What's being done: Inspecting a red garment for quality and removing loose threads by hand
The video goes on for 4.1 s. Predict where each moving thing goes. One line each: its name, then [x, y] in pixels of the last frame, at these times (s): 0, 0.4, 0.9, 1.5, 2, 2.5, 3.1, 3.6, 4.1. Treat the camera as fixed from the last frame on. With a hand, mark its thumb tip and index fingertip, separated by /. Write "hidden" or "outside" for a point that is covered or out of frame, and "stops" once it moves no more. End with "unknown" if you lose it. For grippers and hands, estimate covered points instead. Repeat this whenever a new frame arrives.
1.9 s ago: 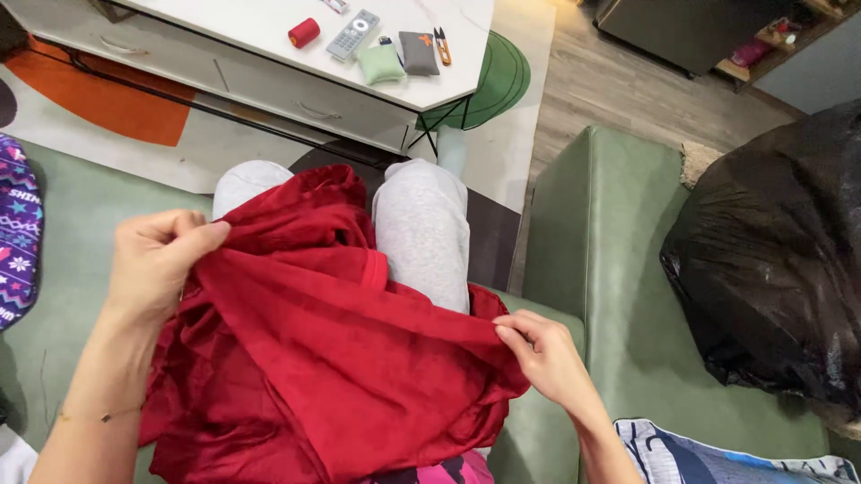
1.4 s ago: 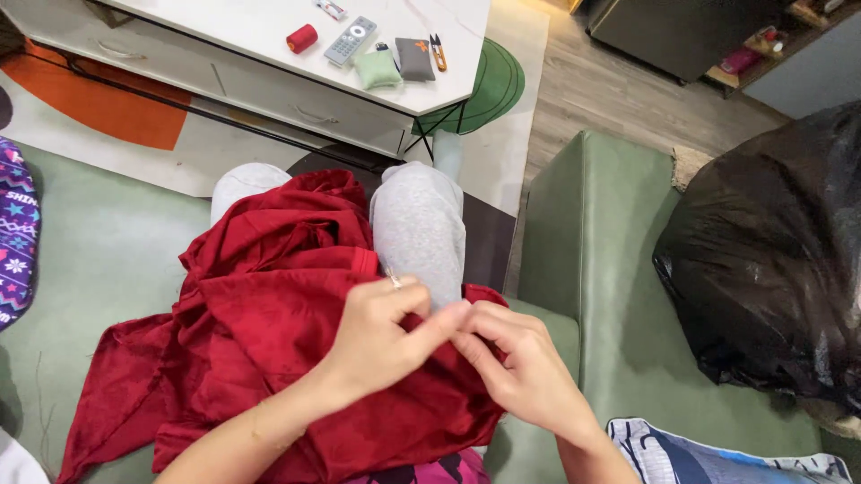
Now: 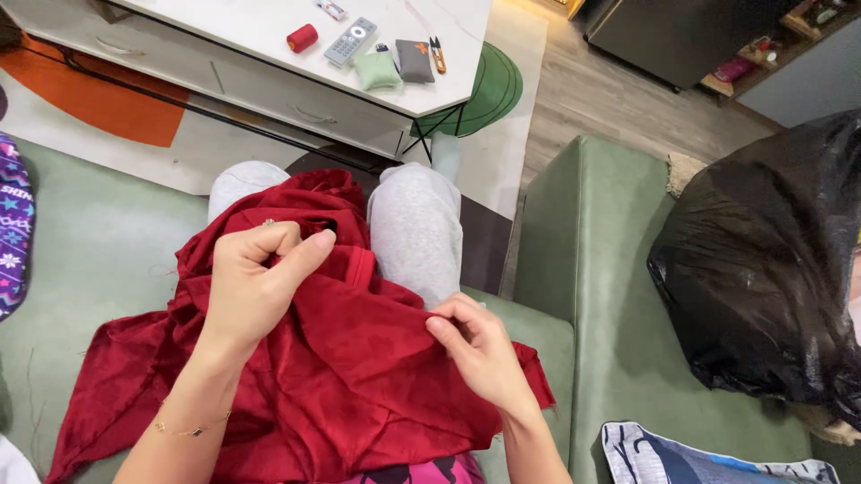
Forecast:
red satin garment: [307, 343] [308, 350] [313, 351] [325, 352] [311, 339] [316, 339] [316, 330] [305, 335] [306, 334]
left hand: [327, 235]/[262, 274] [362, 268]/[341, 307] [370, 252]/[330, 294] [363, 272]/[327, 309] [224, 216]/[193, 275] [294, 242]/[280, 289] [300, 235]/[252, 272] [265, 244]/[226, 308] [211, 201]/[179, 263]
right hand: [432, 318]/[425, 326] [437, 320]/[427, 332] [494, 319]/[485, 326] [357, 314]/[351, 295] [498, 330]/[489, 330] [474, 318]/[470, 324] [491, 310]/[499, 282] [341, 315]/[332, 303] [462, 327]/[459, 332]

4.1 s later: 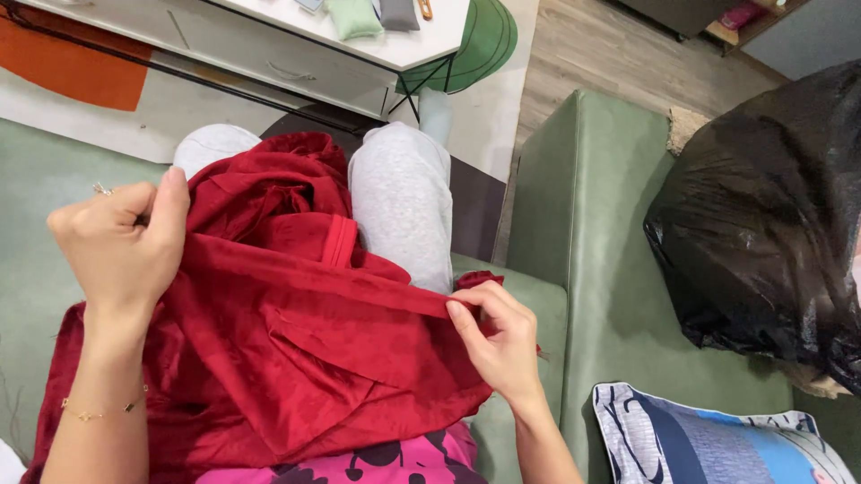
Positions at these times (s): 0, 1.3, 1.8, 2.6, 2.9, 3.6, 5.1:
red satin garment: [282, 316] [282, 315] [284, 314] [274, 310] [280, 304] [300, 308] [272, 301]
left hand: [164, 171]/[131, 244] [125, 155]/[126, 233] [115, 158]/[119, 235] unknown
right hand: [453, 302]/[449, 307] [486, 380]/[448, 396] [459, 379]/[440, 371] [486, 347]/[477, 338] [548, 326]/[541, 321] [522, 333]/[507, 346] [527, 311]/[521, 296]

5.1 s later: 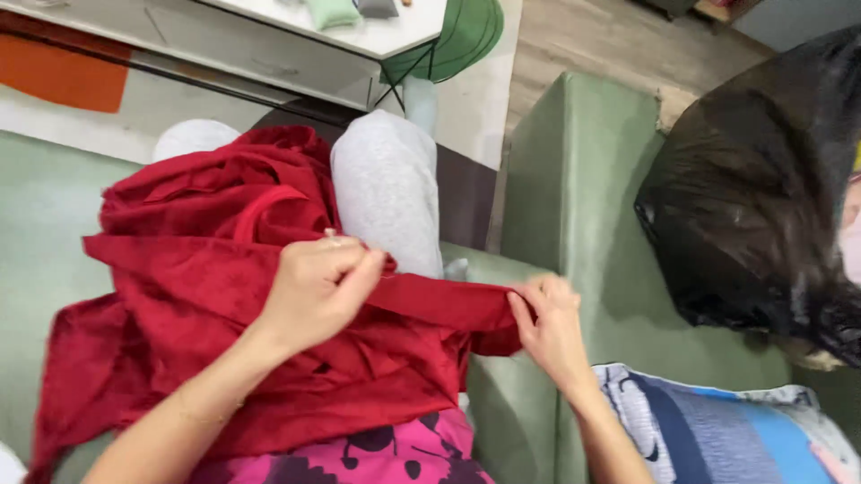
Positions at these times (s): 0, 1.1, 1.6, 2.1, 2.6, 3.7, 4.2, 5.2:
red satin garment: [253, 302] [275, 318] [272, 320] [274, 316] [274, 313] [263, 351] [264, 345] [254, 327]
left hand: [384, 256]/[353, 300] [306, 222]/[271, 268] [295, 219]/[259, 268] [283, 216]/[257, 264] [271, 212]/[244, 264] [322, 260]/[291, 314] [315, 296]/[281, 311] [272, 308]/[268, 307]
right hand: [515, 297]/[508, 282] [469, 288]/[468, 285] [472, 294]/[480, 295] [507, 285]/[501, 293] [514, 290]/[525, 295] [501, 226]/[497, 222] [533, 273]/[533, 276] [426, 323]/[428, 303]

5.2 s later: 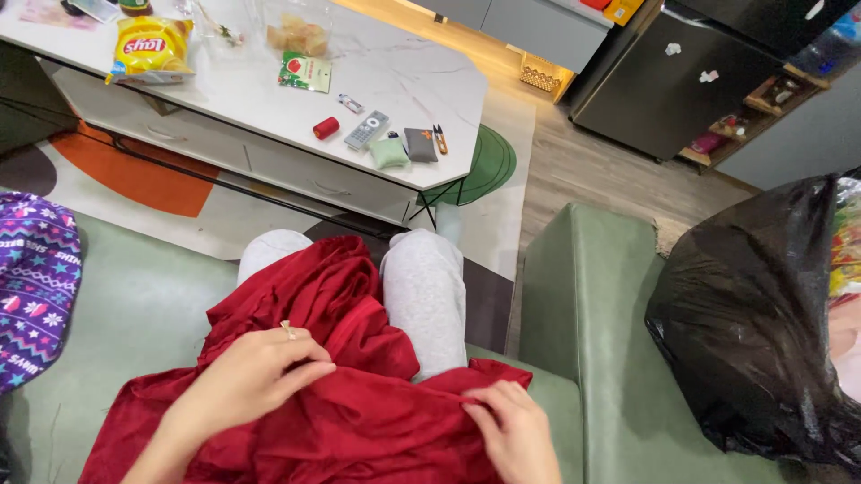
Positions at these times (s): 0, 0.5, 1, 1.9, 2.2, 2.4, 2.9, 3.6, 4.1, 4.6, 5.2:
red satin garment: [316, 390] [311, 380] [308, 378] [306, 374] [303, 377] [303, 376] [302, 377] [292, 377] [298, 373] [300, 373] [318, 381]
left hand: [339, 373]/[332, 373] [371, 379]/[364, 379] [359, 373]/[345, 374] [461, 411]/[462, 389] [486, 419]/[437, 428] [475, 404]/[427, 428] [454, 388]/[420, 417] [448, 370]/[407, 401] [452, 377]/[425, 400] [464, 382]/[431, 406] [439, 351]/[391, 380]
right hand: [458, 405]/[460, 388] [388, 414]/[394, 380] [405, 392]/[401, 388] [478, 422]/[468, 449] [484, 418]/[469, 444] [472, 427]/[457, 439] [461, 422]/[446, 437] [458, 409]/[449, 407] [455, 416]/[454, 410] [461, 417]/[457, 417] [526, 400]/[515, 402]

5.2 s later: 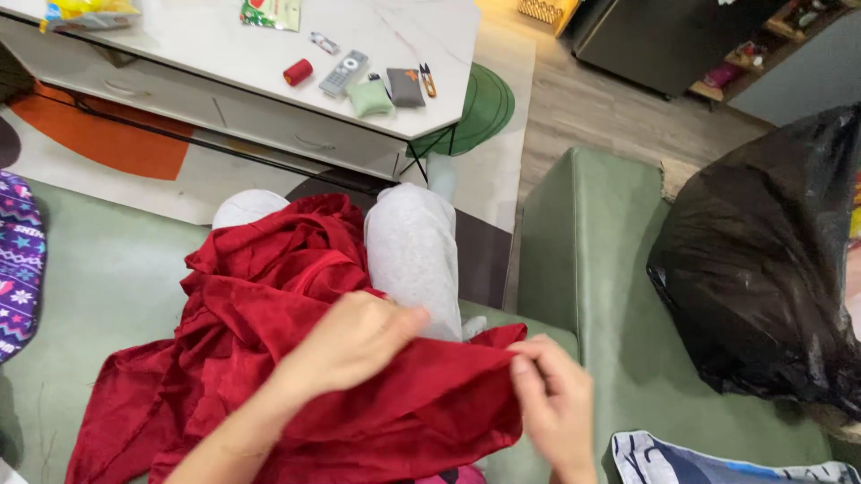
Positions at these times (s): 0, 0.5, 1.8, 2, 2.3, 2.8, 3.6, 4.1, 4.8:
red satin garment: [296, 350] [315, 353] [307, 353] [308, 354] [310, 351] [287, 342] [294, 252] [271, 287] [261, 330]
orange-handled thread snips: [426, 81] [426, 81] [426, 81] [426, 81] [426, 81] [426, 81] [436, 93] [458, 190] [418, 339]
left hand: [425, 312]/[375, 344] [391, 301]/[356, 332] [249, 235]/[225, 290] [249, 232]/[225, 288] [286, 239]/[271, 253] [371, 329]/[372, 306] [379, 289]/[377, 264] [373, 306]/[367, 268] [384, 352]/[380, 307]
right hand: [519, 359]/[508, 361] [390, 335]/[384, 318] [461, 361]/[457, 362] [461, 362]/[455, 361] [461, 344]/[459, 345] [415, 277]/[439, 293] [430, 108]/[440, 97] [462, 197]/[464, 213] [412, 352]/[414, 321]

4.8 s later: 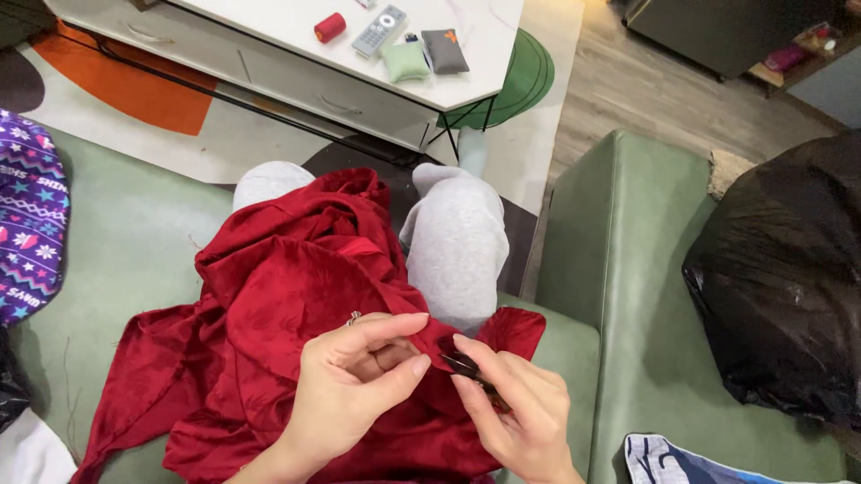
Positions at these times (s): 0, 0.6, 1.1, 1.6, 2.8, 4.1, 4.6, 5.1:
red satin garment: [296, 336] [305, 329] [305, 325] [305, 325] [308, 327] stops
orange-handled thread snips: [474, 374] [472, 369] [468, 362] [464, 362] [502, 388] [475, 381] stops
left hand: [425, 368]/[423, 320] [430, 374]/[429, 325] [430, 375]/[429, 327] [430, 375]/[429, 326] [431, 373]/[428, 321] [437, 374]/[438, 329] stops
right hand: [457, 374]/[461, 341] [458, 375]/[460, 349] [457, 375]/[460, 348] [456, 374]/[459, 351] [472, 401]/[480, 360] [480, 385]/[454, 391] stops

